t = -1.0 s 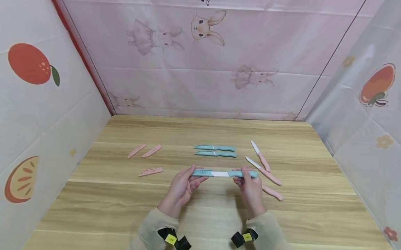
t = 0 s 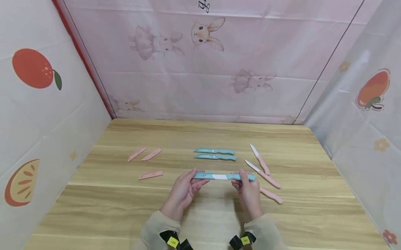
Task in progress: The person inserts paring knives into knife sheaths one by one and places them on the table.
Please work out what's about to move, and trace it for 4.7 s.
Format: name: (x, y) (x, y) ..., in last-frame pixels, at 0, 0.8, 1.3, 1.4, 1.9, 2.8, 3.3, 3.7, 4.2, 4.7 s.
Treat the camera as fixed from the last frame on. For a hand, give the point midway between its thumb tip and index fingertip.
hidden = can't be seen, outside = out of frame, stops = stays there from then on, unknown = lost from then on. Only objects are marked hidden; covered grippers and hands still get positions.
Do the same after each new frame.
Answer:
right hand: (237, 173) (235, 173) (234, 172) (234, 172) (234, 172) (232, 173) (231, 173) (230, 174) (230, 173) (230, 170)

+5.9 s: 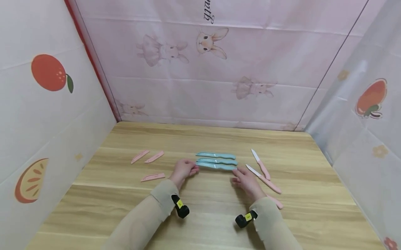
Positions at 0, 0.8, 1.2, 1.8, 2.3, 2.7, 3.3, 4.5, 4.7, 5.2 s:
pink knife sheath: (140, 156) (140, 156) (140, 156) (141, 156) (141, 156) (138, 153) (170, 159) (205, 170) stops
pink paring knife: (261, 164) (261, 164) (261, 164) (261, 164) (261, 164) (261, 164) (270, 157) (243, 171) (243, 171) (240, 172)
left hand: (193, 164) (193, 163) (151, 147) (133, 157) (135, 158) (138, 152) (167, 156) (201, 167) stops
right hand: (231, 169) (230, 171) (236, 166) (265, 155) (260, 167) (261, 169) (269, 159) (252, 167) (251, 168) (245, 169)

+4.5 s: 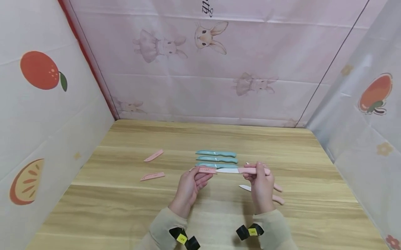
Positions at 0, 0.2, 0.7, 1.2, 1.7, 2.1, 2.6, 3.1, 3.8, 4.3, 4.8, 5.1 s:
pink paring knife: (243, 170) (243, 170) (240, 171) (237, 171) (235, 171) (233, 171) (232, 171) (231, 172) (230, 172) stops
right hand: (252, 166) (251, 167) (246, 167) (242, 166) (240, 166) (239, 167) (238, 166) (238, 167) (238, 168) (236, 169) stops

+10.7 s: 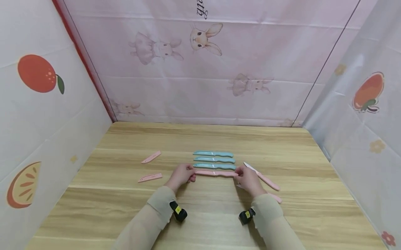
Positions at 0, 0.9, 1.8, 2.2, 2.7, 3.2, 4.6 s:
pink knife sheath: (152, 158) (152, 158) (154, 157) (153, 151) (163, 158) (182, 170) (200, 175)
pink paring knife: (262, 176) (262, 176) (262, 176) (263, 176) (263, 176) (266, 163) (237, 175)
left hand: (193, 171) (185, 165) (151, 160) (152, 151) (161, 155) (178, 166) (195, 170)
right hand: (231, 175) (234, 172) (260, 171) (263, 177) (267, 183) (271, 167) (246, 171)

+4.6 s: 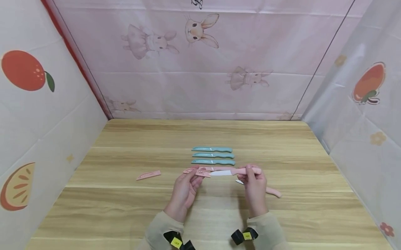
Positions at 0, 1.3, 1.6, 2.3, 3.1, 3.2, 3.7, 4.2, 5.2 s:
pink paring knife: (236, 172) (232, 173) (230, 173) (225, 174) (223, 175) (223, 175) (223, 175) (222, 174) (219, 175)
right hand: (244, 167) (241, 169) (238, 170) (233, 171) (231, 172) (231, 172) (231, 172) (231, 171) (227, 173)

